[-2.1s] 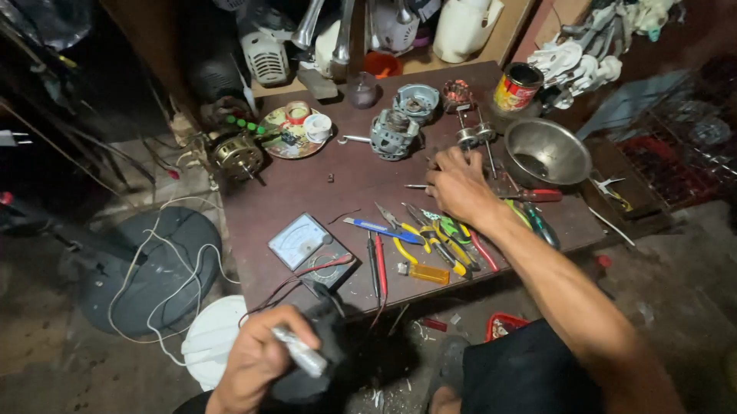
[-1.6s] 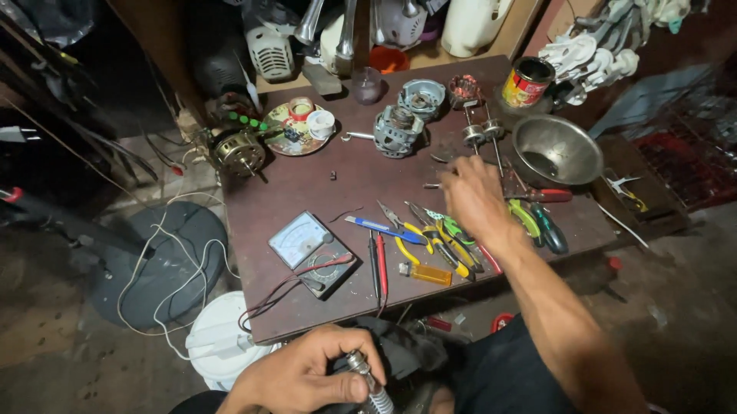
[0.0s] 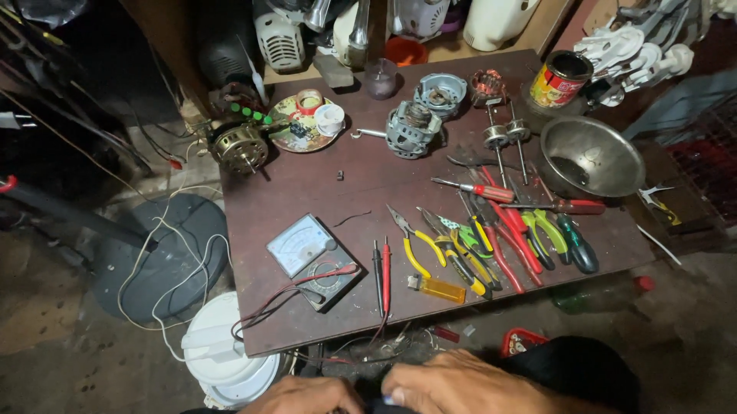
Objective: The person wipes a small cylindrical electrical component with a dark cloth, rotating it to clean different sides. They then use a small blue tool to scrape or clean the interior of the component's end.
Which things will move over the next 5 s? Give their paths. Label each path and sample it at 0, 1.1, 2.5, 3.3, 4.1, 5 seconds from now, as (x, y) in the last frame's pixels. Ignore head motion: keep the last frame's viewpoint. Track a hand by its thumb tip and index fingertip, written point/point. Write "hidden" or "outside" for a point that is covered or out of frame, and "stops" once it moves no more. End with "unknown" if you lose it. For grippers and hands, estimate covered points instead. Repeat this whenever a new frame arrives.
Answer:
small silver ribbed cylindrical bulb: hidden (331, 323) (345, 328) (339, 311) (354, 323) (343, 319)
dark cloth: (380, 405) (390, 337) (384, 334) (393, 338) (396, 332) (396, 330)
blue utility knife: (390, 400) (458, 354) hidden (464, 360) hidden (472, 363)
left hand: outside (332, 336)/(325, 289) (358, 338)/(344, 311) (344, 323)/(336, 298) (362, 335)/(356, 312) (348, 333)/(340, 308)
right hand: (396, 395)/(396, 401) (423, 351)/(417, 338) (406, 347)/(403, 348) (419, 346)/(418, 354) (421, 348)/(419, 346) (429, 338)/(422, 339)

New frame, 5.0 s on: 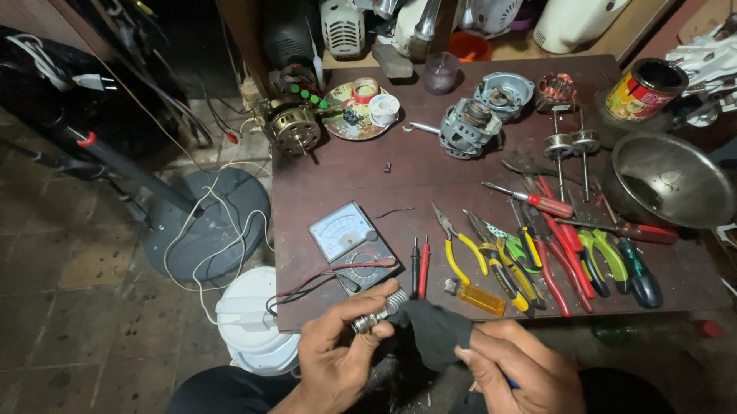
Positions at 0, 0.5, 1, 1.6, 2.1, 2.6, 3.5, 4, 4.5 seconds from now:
small silver ribbed cylindrical bulb: (381, 312) (365, 293) (379, 308) (385, 314) (384, 315) (373, 303) (377, 307) (378, 307) (390, 313)
left hand: (385, 326)/(380, 301) (364, 302)/(366, 282) (379, 317)/(380, 300) (387, 325)/(389, 305) (386, 324)/(387, 307) (378, 312)/(375, 291) (382, 317)/(379, 295) (382, 317)/(377, 297) (393, 322)/(394, 301)
right hand: (466, 346)/(458, 346) (466, 352)/(458, 350) (453, 354)/(440, 331) (449, 355)/(439, 331) (454, 360)/(440, 342) (460, 358)/(454, 352) (464, 348)/(455, 339) (454, 355)/(445, 340) (460, 349)/(458, 349)

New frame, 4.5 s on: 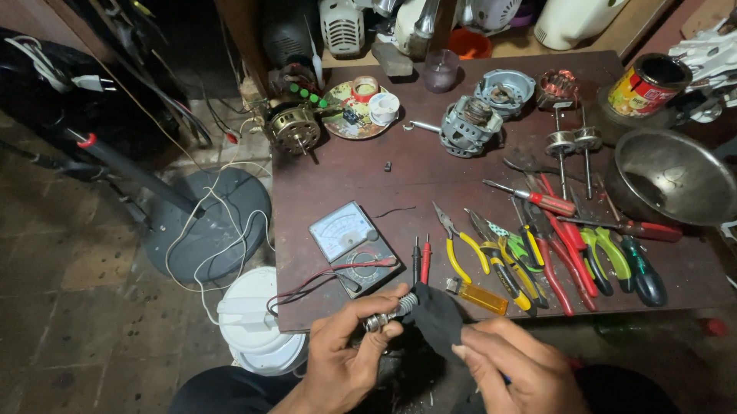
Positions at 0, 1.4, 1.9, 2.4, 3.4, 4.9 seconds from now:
small silver ribbed cylindrical bulb: (391, 313) (384, 311) (390, 316) (379, 309) (392, 335) (386, 326)
dark cloth: (438, 320) (436, 323) (437, 322) (438, 326) (451, 328) (434, 323)
blue utility knife: hidden (504, 372) (510, 373) (510, 367) (529, 342) (502, 358)
left hand: (394, 322)/(395, 301) (391, 321)/(388, 297) (383, 326)/(392, 306) (383, 316)/(383, 295) (390, 342)/(401, 327) (378, 330)/(392, 321)
right hand: (461, 349)/(460, 349) (462, 350)/(458, 346) (469, 354)/(463, 343) (467, 352)/(467, 342) (487, 334)/(487, 324) (463, 345)/(459, 337)

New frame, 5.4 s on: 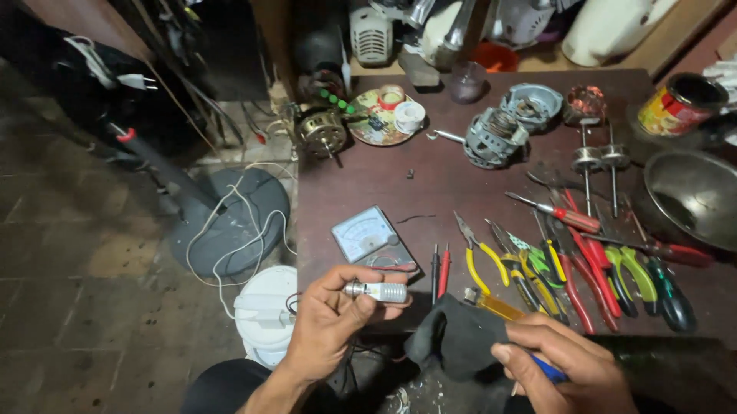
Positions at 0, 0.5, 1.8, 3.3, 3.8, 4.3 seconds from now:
small silver ribbed cylindrical bulb: (377, 291) (380, 293) (408, 315) (392, 305) (390, 298) (389, 305)
dark cloth: (458, 336) (452, 335) (452, 329) (444, 331) (447, 334) (448, 336)
blue utility knife: (545, 367) (527, 366) hidden hidden hidden hidden
left hand: (373, 299)/(380, 284) (381, 304)/(385, 283) (408, 325)/(412, 308) (400, 318)/(394, 295) (391, 306)/(391, 290) (391, 315)/(391, 296)
right hand: (501, 347)/(500, 351) (484, 346)/(491, 341) (475, 361)/(468, 351) (469, 364)/(457, 350) (482, 354)/(479, 351) (478, 355)/(479, 349)

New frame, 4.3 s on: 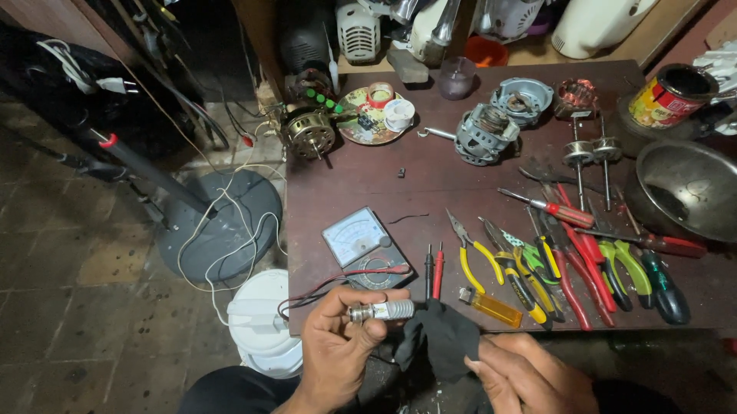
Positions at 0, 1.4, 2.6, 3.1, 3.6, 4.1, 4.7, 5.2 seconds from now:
small silver ribbed cylindrical bulb: (381, 310) (384, 308) (387, 326) (381, 310) (394, 321) (397, 324) (414, 332) (370, 302)
dark cloth: (442, 339) (402, 331) (406, 335) (408, 336) (408, 345) (410, 351) (417, 342) (403, 323)
blue utility knife: hidden (433, 332) (435, 310) (486, 331) (489, 342) (475, 342) (489, 339) (467, 292)
left hand: (383, 321)/(383, 300) (376, 311)/(389, 297) (383, 333)/(385, 311) (374, 315)/(384, 299) (377, 320)/(400, 312) (388, 326)/(398, 321) (423, 346)/(414, 310) (374, 314)/(373, 293)
right hand: (473, 357)/(474, 352) (441, 346)/(425, 307) (438, 327)/(432, 289) (448, 324)/(454, 330) (432, 349)/(440, 304) (425, 340)/(420, 318) (443, 340)/(438, 325) (475, 311)/(459, 277)

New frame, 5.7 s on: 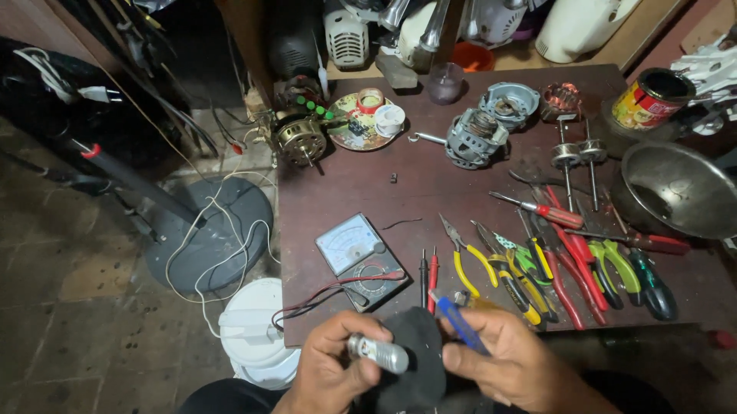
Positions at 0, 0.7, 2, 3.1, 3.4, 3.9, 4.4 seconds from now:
small silver ribbed cylindrical bulb: (379, 352) (429, 405) (378, 317) (408, 328) (359, 333) (369, 309) (383, 323)
dark cloth: (415, 359) (457, 390) (433, 380) (424, 393) (438, 364) (434, 373) (426, 343)
blue utility knife: (461, 325) (485, 366) hidden hidden hidden hidden (506, 366)
left hand: (370, 366)/(384, 338) outside/(450, 402) (377, 326)/(387, 313) (416, 339)/(411, 323) (345, 350)/(369, 328) (367, 316)/(375, 306) (390, 339)/(379, 306)
right hand: (446, 352)/(432, 334) (451, 373)/(452, 357) (486, 372)/(494, 398) (474, 406)/(445, 382) (479, 354)/(457, 336) (490, 359)/(453, 327) (461, 337)/(452, 315)

